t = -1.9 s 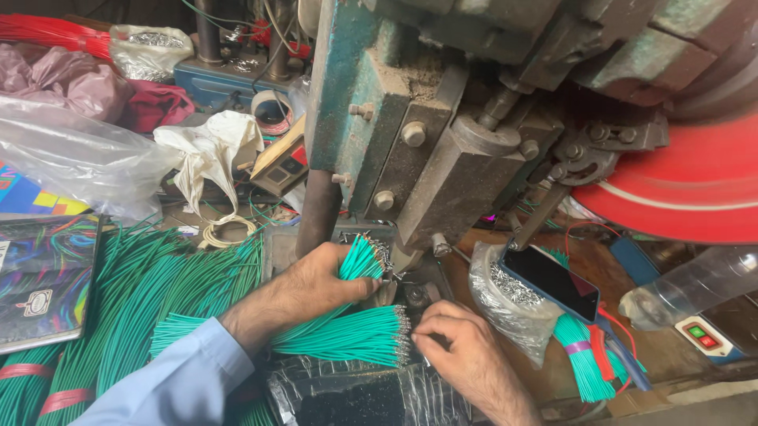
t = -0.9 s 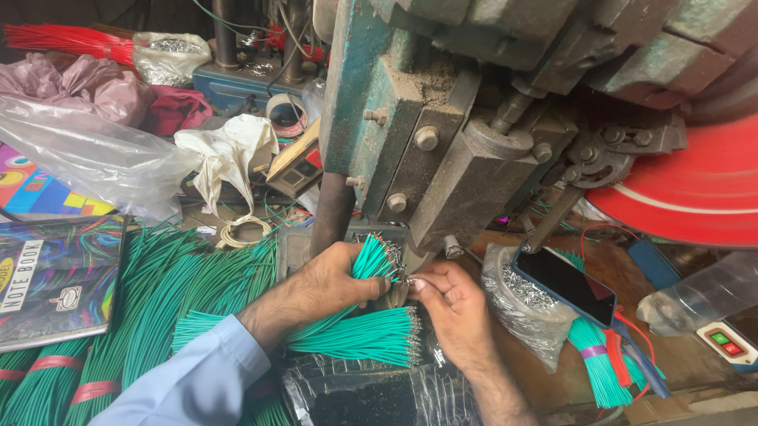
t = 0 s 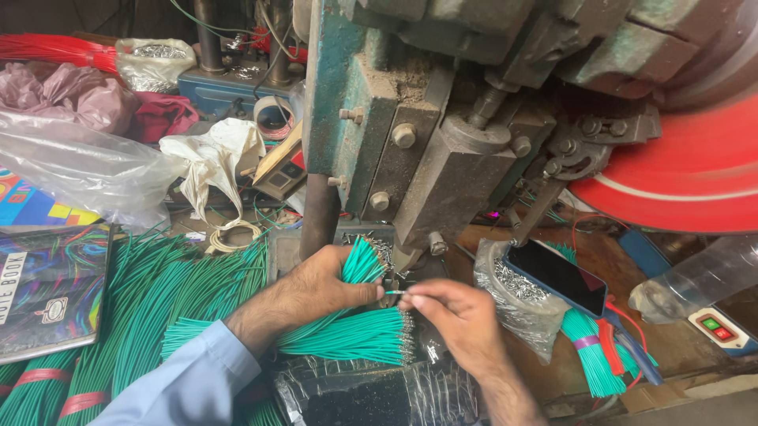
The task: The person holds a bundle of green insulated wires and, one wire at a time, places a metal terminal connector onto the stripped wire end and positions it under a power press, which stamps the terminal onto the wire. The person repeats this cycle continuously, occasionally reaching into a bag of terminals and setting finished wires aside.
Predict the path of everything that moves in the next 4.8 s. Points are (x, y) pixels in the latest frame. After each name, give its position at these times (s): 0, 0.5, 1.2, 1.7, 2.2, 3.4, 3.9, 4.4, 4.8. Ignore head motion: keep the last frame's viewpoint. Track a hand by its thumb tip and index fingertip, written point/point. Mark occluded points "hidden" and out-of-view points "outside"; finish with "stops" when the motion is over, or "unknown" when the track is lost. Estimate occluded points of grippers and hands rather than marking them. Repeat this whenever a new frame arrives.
left hand: (379, 292)/(375, 287) (378, 290)/(373, 291) (376, 281)/(367, 284) (377, 284)/(368, 289) (378, 286)/(371, 288) (374, 286)/(368, 291) (370, 283)/(366, 284) (372, 283)/(362, 286) (371, 285)/(358, 293)
right hand: (418, 301)/(410, 289) (430, 298)/(425, 293) (404, 281)/(399, 276) (436, 344)/(427, 329) (429, 297)/(422, 286) (433, 349)/(430, 342) (411, 287)/(403, 274) (398, 283)/(393, 278) (424, 336)/(416, 326)

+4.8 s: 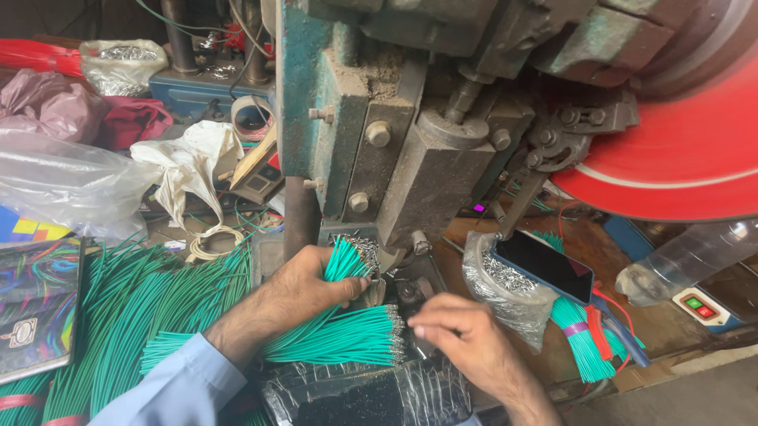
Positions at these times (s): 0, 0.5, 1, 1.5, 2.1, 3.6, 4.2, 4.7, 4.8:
smartphone in blue case: (542, 265) (542, 265) (542, 265) (552, 264) (567, 248) (585, 287) stops
handful of metal terminals: hidden hidden hidden hidden hidden (517, 270) (439, 343) (419, 352) (419, 352)
left hand: (363, 286)/(351, 295) (359, 286)/(353, 291) (358, 287)/(349, 291) (371, 295)/(368, 295) (373, 295)/(367, 298) (363, 297)/(358, 300) (362, 304)/(356, 307) (362, 295)/(354, 300) (361, 294)/(355, 297)
right hand: (419, 334)/(411, 325) (401, 285)/(394, 273) (388, 282)/(381, 278) (508, 270)/(512, 245) (558, 270)/(590, 238) (521, 270)/(515, 261) (442, 339)/(435, 336) (434, 297)/(426, 292) (418, 285)/(409, 279)

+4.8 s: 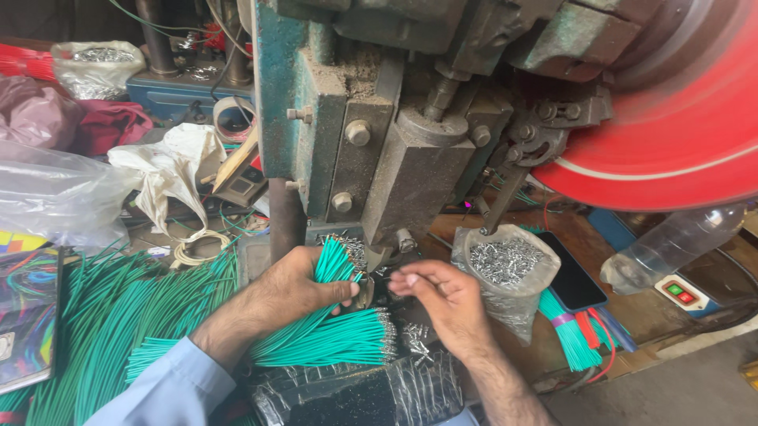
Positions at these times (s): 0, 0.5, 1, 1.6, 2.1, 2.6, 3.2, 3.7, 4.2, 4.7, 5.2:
left hand: (355, 292)/(349, 295) (350, 287)/(348, 291) (348, 284)/(342, 293) (349, 294)/(345, 292) (349, 291)/(343, 294) (346, 286)/(338, 290) (349, 292)/(344, 295) (346, 292)/(344, 295) (343, 288)/(337, 293) (347, 295)/(340, 301) (339, 292)/(336, 298)
right hand: (411, 280)/(401, 275) (378, 279)/(372, 276) (377, 281)/(371, 276) (393, 303)/(387, 292) (410, 285)/(405, 279) (377, 283)/(371, 278) (409, 328)/(409, 321) (394, 289)/(388, 274) (373, 284)/(368, 281) (417, 334)/(419, 322) (388, 289)/(381, 274)

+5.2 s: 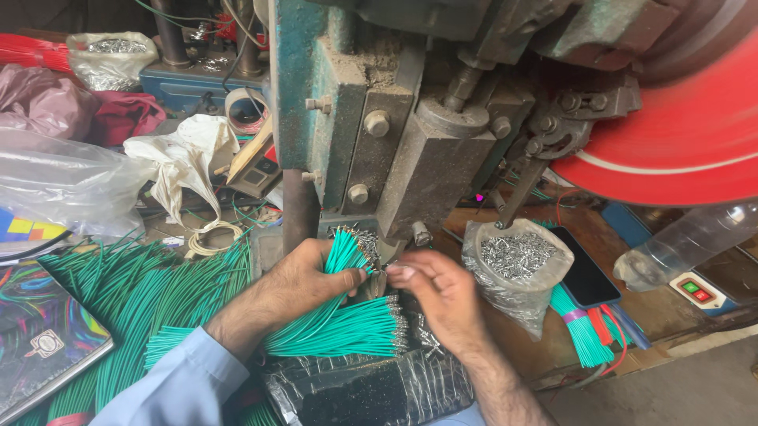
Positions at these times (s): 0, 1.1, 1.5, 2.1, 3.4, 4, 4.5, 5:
right hand: (408, 277)/(400, 263) (424, 318)/(422, 308) (429, 298)/(426, 291) (392, 273)/(386, 267) (396, 270)/(391, 266) (393, 274)/(387, 270) (422, 329)/(419, 317) (427, 317)/(419, 298)

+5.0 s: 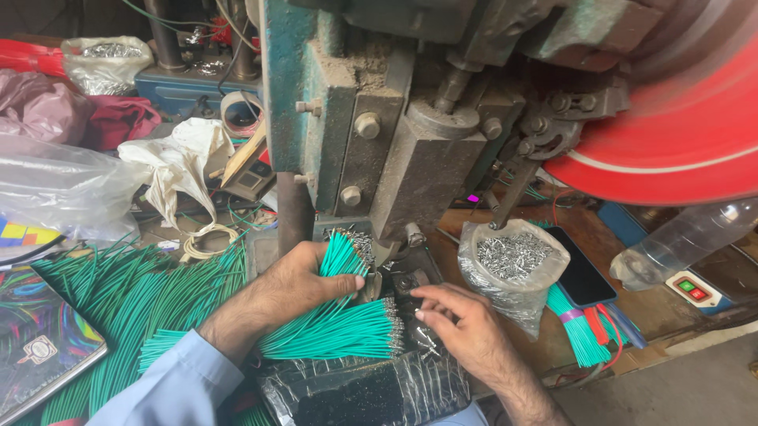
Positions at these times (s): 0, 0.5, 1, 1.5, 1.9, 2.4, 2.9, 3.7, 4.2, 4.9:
right hand: (424, 314)/(416, 296) (395, 273)/(389, 267) (387, 276)/(381, 273) (427, 311)/(425, 305) (392, 276)/(387, 268) (386, 275)/(381, 269) (389, 279)/(382, 271) (423, 326)/(421, 321) (391, 275)/(386, 268) (402, 297)/(392, 288)

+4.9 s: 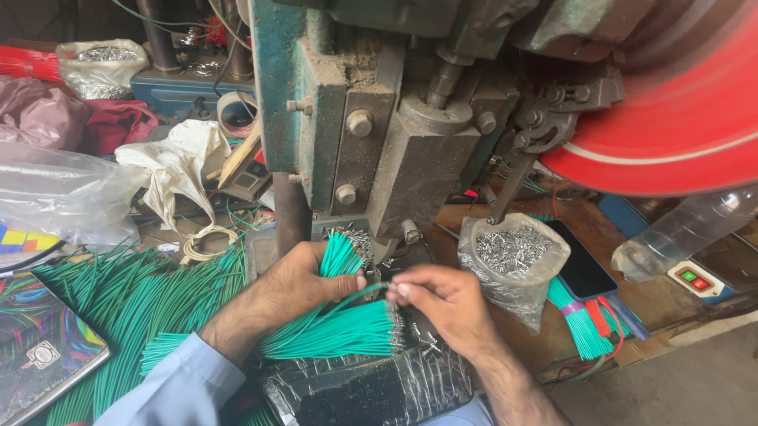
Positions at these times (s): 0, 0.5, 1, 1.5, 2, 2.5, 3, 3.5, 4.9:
bundle of green wires: (340, 259) (337, 258) (336, 256) (337, 256) (339, 261) (338, 259) (330, 257) (322, 263) (327, 263)
left hand: (360, 282)/(353, 283) (364, 283)/(355, 286) (356, 280)/(349, 282) (354, 276)/(347, 284) (359, 286)/(355, 283) (359, 281)/(351, 286) (350, 279)/(348, 282) (343, 288)/(339, 288) (345, 287)/(342, 290)
right hand: (404, 290)/(394, 282) (430, 294)/(427, 293) (398, 277)/(389, 266) (384, 272)/(378, 268) (409, 298)/(397, 289) (421, 292)/(418, 289) (385, 275)/(379, 268) (390, 289)/(382, 279) (382, 280)/(377, 272)

